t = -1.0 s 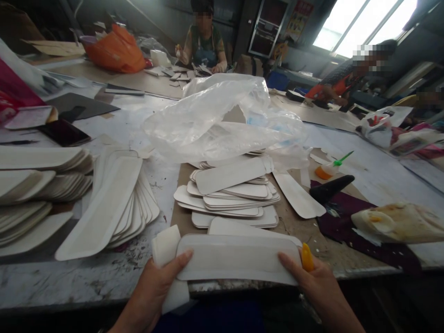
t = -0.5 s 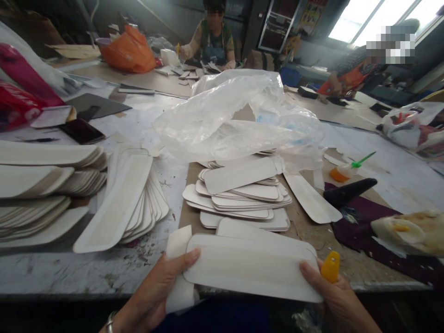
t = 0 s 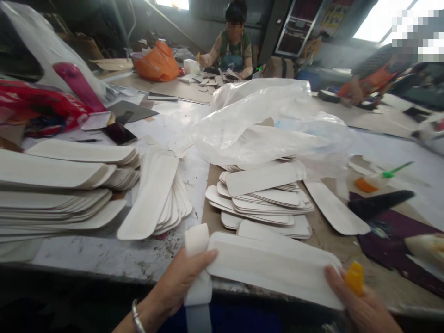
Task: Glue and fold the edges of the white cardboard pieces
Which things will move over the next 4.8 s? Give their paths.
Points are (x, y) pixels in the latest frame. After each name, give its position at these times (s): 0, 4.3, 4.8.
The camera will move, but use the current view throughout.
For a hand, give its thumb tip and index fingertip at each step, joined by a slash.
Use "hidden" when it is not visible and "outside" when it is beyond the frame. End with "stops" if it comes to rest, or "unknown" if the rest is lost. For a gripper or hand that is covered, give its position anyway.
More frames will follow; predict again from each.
yellow-handled glue brush: (352, 281) hidden (296, 265)
bundle of thin white strips: (198, 254) (225, 239) (221, 248)
white rounded cardboard piece: (275, 269) (123, 195) (123, 195)
left hand: (216, 244)/(216, 236) (240, 245)/(233, 262) (240, 253)/(234, 273)

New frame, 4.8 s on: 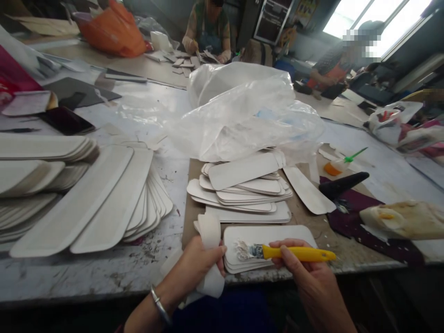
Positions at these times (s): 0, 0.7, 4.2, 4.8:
yellow-handled glue brush: (284, 253) (316, 252) outside (254, 248)
bundle of thin white strips: (210, 245) (209, 244) hidden (228, 314)
right hand: (281, 246)/(277, 245) (307, 249)/(305, 246) outside/(404, 321) (247, 251)/(254, 258)

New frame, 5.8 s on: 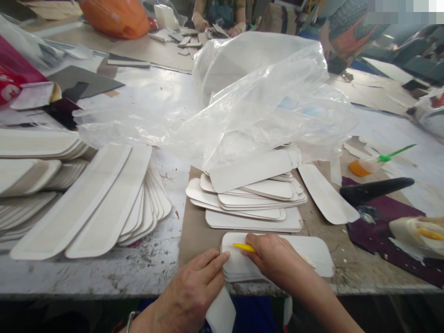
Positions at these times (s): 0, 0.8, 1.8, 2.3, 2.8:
yellow-handled glue brush: (248, 248) (247, 245) (327, 256) (340, 255) (359, 272)
bundle of thin white strips: (221, 310) (224, 309) hidden hidden (226, 299)
thin white strip: (271, 268) (275, 278) (274, 258) stops
right hand: (249, 249)/(251, 252) (247, 247)/(250, 251) (319, 256)/(323, 263) (330, 255)/(334, 261) (350, 265)/(337, 263)

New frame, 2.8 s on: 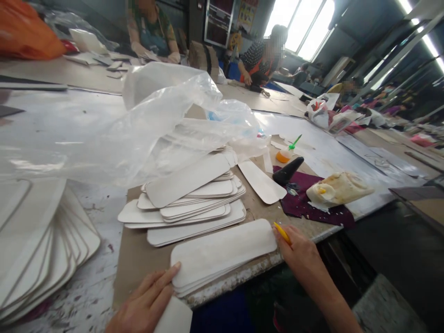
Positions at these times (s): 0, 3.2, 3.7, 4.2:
yellow-handled glue brush: (284, 234) hidden hidden (281, 260)
bundle of thin white strips: (173, 317) (81, 326) (85, 322) hidden
white rounded cardboard piece: (223, 251) (204, 274) (209, 269) (195, 283)
thin white strip: (224, 250) (201, 277) stops
left hand: (158, 298)/(175, 291) (112, 290)/(130, 271) (108, 286)/(135, 265) unknown

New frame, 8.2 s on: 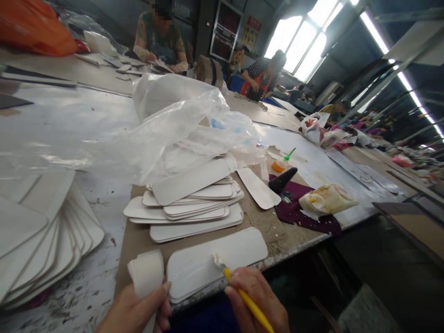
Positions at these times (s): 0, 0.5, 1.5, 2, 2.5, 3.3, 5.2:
yellow-handled glue brush: (239, 290) (249, 266) (196, 286) (211, 279) (234, 268) (195, 254) (262, 239)
bundle of thin white strips: (148, 280) (148, 281) (149, 310) (159, 309) outside outside hidden
thin white strip: hidden hidden hidden (184, 276) (223, 290) (218, 267) (217, 255)
right hand: (242, 282)/(236, 280) (241, 259)/(240, 263) (172, 298)/(187, 301) (190, 276)/(194, 285) (220, 270)/(230, 280) (202, 252)/(198, 258) (259, 242)/(263, 245)

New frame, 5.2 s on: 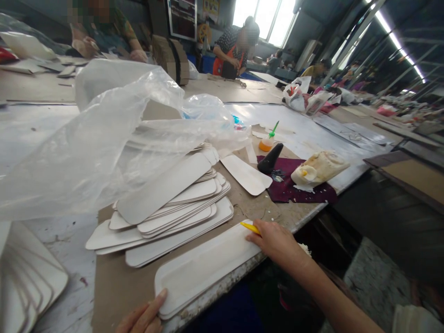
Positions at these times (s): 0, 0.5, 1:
yellow-handled glue brush: (255, 229) (274, 233) hidden
thin white strip: (210, 261) (215, 262) (221, 260)
right hand: (253, 234)/(257, 235) (266, 233)/(262, 238) unknown

